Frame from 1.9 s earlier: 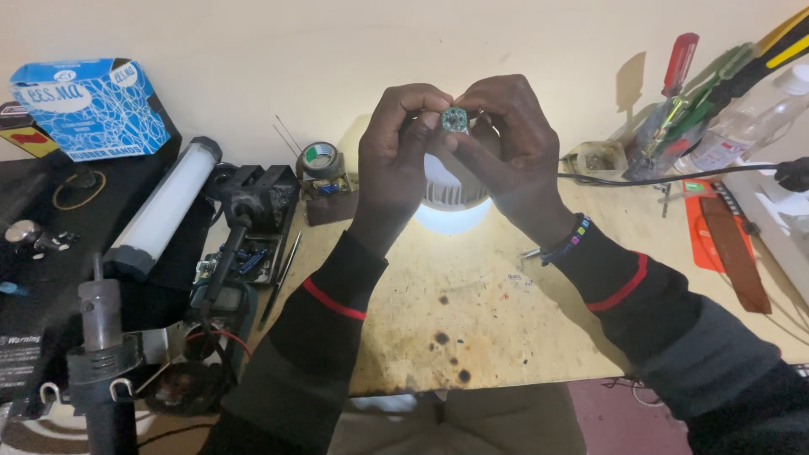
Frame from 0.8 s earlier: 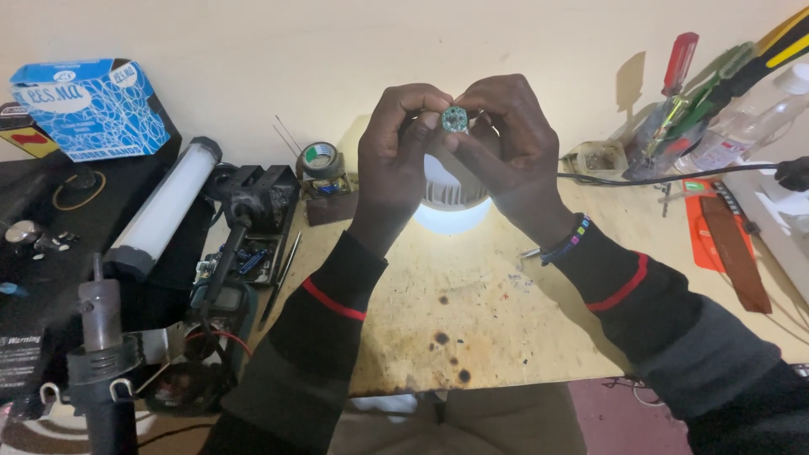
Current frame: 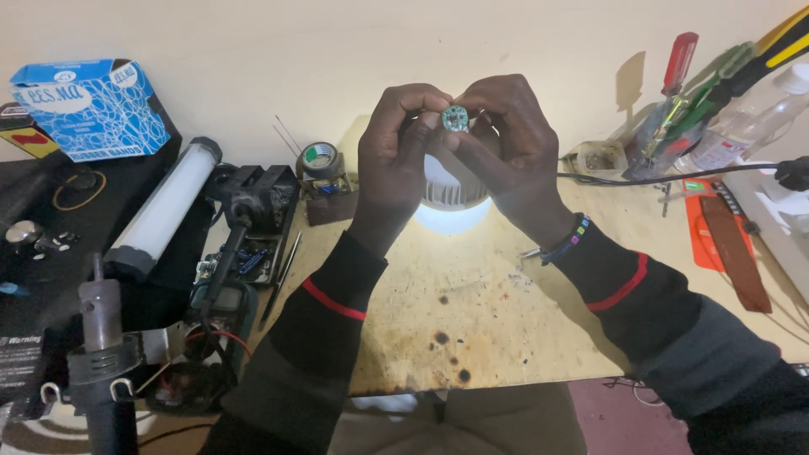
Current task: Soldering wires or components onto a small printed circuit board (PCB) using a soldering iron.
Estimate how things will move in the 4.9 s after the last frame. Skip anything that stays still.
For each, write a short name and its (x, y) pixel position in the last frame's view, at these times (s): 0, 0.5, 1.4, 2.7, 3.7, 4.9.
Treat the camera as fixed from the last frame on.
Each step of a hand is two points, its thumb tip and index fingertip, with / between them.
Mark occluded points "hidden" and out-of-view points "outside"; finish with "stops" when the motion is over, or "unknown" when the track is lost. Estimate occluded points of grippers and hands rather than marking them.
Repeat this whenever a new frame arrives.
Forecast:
left hand: (431, 110)/(444, 109) (431, 111)/(443, 108) (431, 111)/(446, 108) (444, 113)/(452, 104) (454, 121)/(460, 109) (448, 117)/(454, 102)
right hand: (449, 131)/(458, 107) (449, 132)/(458, 110) (451, 130)/(459, 108) (467, 112)/(467, 98) (478, 113)/(471, 102) (465, 116)/(466, 94)

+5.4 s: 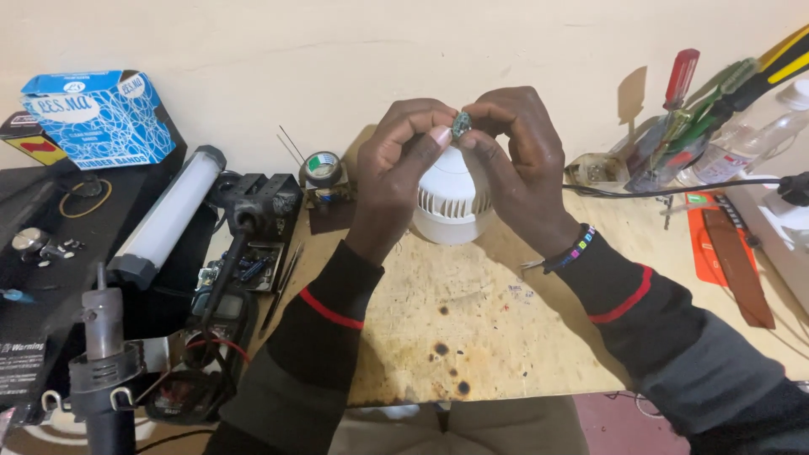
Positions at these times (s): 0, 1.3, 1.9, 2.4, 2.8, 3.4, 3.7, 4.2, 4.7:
white LED bulb: (450, 198) (446, 201) (431, 177) (444, 221) (481, 174) (480, 191) stops
small round green circuit board: (460, 125) (441, 117) (425, 114) (449, 189) (439, 211) (461, 187) stops
left hand: (440, 131)/(457, 129) (447, 134)/(442, 110) (424, 122)/(415, 112) (443, 192)/(455, 192) (442, 210)/(452, 203) (455, 188)/(464, 180) (456, 183)/(471, 165) (456, 187)/(467, 167) (460, 182)/(465, 176)
right hand: (467, 132)/(466, 105) (465, 135)/(456, 113) (419, 207)/(448, 113) (427, 253)/(457, 187) (431, 226)/(450, 217) (459, 198)/(467, 186) (458, 193)/(476, 189) (452, 201)/(471, 198) (454, 199)/(475, 194)

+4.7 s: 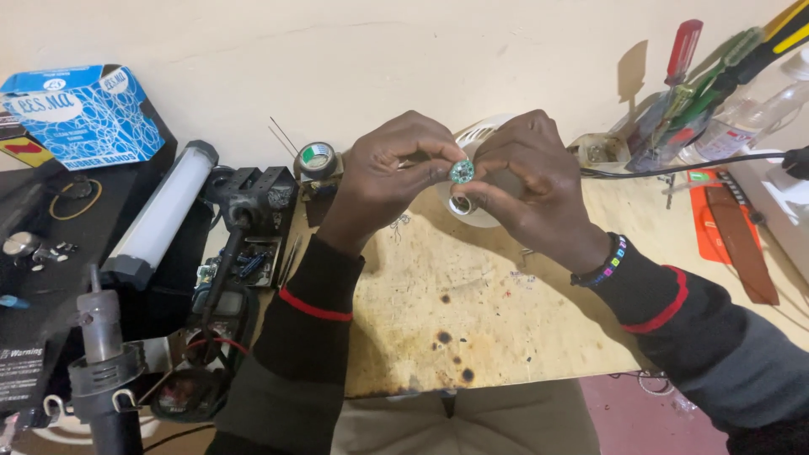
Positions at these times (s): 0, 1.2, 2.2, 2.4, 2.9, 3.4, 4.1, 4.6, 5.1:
small round green circuit board: (461, 171) (445, 154) (448, 156) (445, 163) (430, 150) (428, 145) stops
black corded soldering iron: (226, 262) (226, 262) (215, 241) (222, 239) (566, 108) (571, 119) (543, 140) (540, 143) (531, 149)
left hand: (458, 168)/(462, 161) (442, 146)/(456, 143) (441, 151)/(457, 138) (452, 159)/(452, 151) (417, 138)/(430, 139) (415, 132)/(427, 139) (410, 122)/(414, 138) (412, 123)/(421, 140) (414, 121)/(429, 142)
right hand: (452, 186)/(474, 180) (470, 127)/(482, 130) (196, 294)/(197, 280) (236, 302)/(262, 296) (647, 80)/(597, 94) (544, 107)/(588, 103) (517, 137)/(544, 131) (511, 142)/(538, 137) (503, 147)/(515, 134)

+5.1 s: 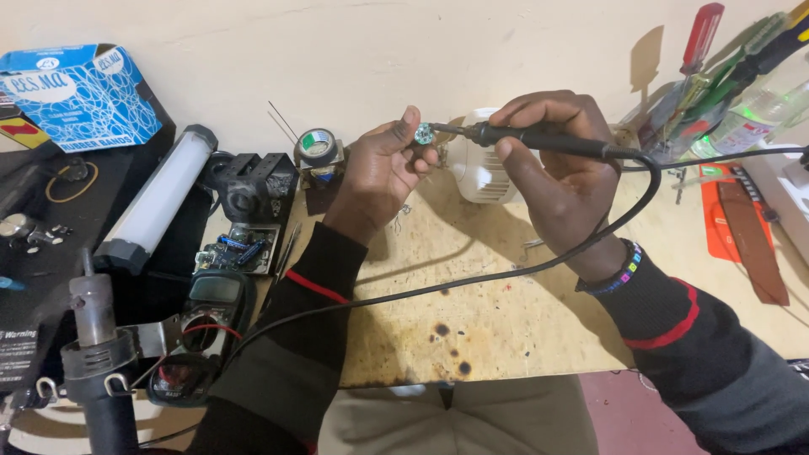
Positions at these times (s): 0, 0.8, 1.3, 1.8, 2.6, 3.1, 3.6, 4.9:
left hand: (414, 108)/(430, 131) (420, 111)/(422, 131) (422, 112)/(422, 130) (423, 113)/(421, 129) (423, 114)/(417, 131) (422, 111)/(425, 127) (419, 110)/(422, 130) (411, 114)/(424, 115)
right hand: (504, 136)/(516, 123) (501, 149)/(503, 140) (501, 149)/(503, 146) (503, 147)/(506, 138) (503, 148)/(505, 144) (507, 147)/(510, 142) (510, 147)/(512, 146) (500, 140)/(521, 133)

